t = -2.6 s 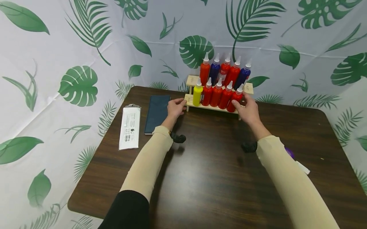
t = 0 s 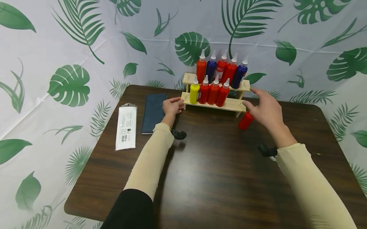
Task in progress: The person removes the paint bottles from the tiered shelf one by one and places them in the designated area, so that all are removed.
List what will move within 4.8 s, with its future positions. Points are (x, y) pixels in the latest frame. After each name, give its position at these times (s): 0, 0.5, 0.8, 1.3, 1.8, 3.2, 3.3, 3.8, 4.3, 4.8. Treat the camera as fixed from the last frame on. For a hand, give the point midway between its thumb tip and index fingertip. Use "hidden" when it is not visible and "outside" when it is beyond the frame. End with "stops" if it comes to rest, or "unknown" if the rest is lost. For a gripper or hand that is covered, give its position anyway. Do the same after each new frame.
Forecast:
red paint bottle: (222, 94) (222, 94) (222, 94) (227, 95) (251, 119) (257, 128) stops
right hand: (248, 95) (226, 88) (226, 88) (230, 89) (256, 115) (268, 116) (270, 110) (234, 92) (219, 88) (217, 87)

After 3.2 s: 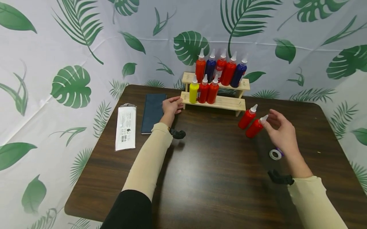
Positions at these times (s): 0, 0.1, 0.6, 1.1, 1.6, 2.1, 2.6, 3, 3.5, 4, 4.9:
orange-red paint bottle: (213, 92) (213, 92) (213, 92) (213, 92) (213, 92) (224, 106) (248, 138) (259, 142) (261, 140) stops
right hand: (268, 115) (270, 109) (233, 91) (219, 87) (216, 86) (228, 101) (254, 134) (264, 137) (267, 136) (281, 124) (209, 86)

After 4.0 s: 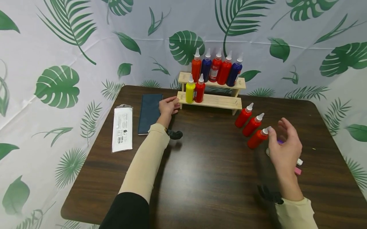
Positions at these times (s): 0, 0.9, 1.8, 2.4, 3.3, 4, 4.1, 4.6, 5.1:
red paint bottle: (200, 90) (199, 90) (217, 100) (229, 115) stops
yellow paint bottle: (190, 90) (190, 90) (190, 90) (190, 90) (190, 90) (190, 90) (190, 90) (190, 91) (206, 104)
right hand: (277, 122) (205, 86) (221, 95) (233, 112) (238, 109) (199, 89) (196, 87) (194, 88) (210, 103)

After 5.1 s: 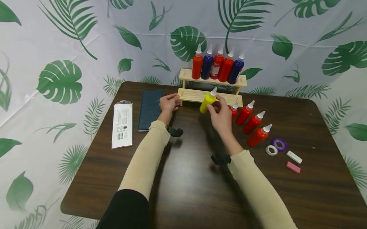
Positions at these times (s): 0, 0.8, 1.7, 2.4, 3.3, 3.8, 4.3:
yellow paint bottle: (208, 102) (236, 126) (237, 123) stops
dark blue paint bottle: (236, 70) (236, 70) (236, 70) (236, 70) (236, 72) (245, 81) (248, 123)
right hand: (212, 100) (241, 124) (244, 117) (243, 70) (242, 63) (252, 73) (253, 118)

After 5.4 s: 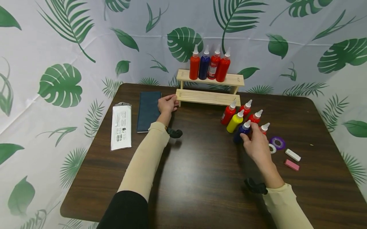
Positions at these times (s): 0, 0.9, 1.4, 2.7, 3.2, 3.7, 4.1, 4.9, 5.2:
red paint bottle: (223, 67) (223, 67) (223, 67) (227, 81) (217, 108) (214, 118) stops
right hand: (246, 129) (252, 113) (235, 71) (232, 74) (221, 105) (218, 115) (218, 114) (223, 68) (220, 61)

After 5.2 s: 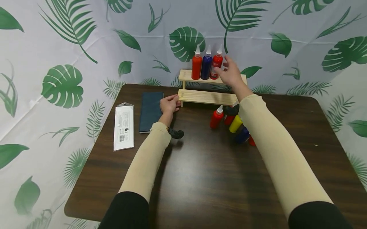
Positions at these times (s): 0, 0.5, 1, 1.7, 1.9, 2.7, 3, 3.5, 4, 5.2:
red paint bottle with label: (216, 66) (217, 66) (223, 65) (236, 112) (229, 121) (225, 124) stops
dark blue paint bottle: (206, 66) (206, 66) (206, 66) (206, 66) (206, 66) (206, 66) (206, 66) (206, 66) (206, 66) (214, 63)
right hand: (222, 61) (221, 61) (228, 58) (241, 108) (234, 119) (229, 124) (229, 122) (228, 92) (215, 63) (220, 57)

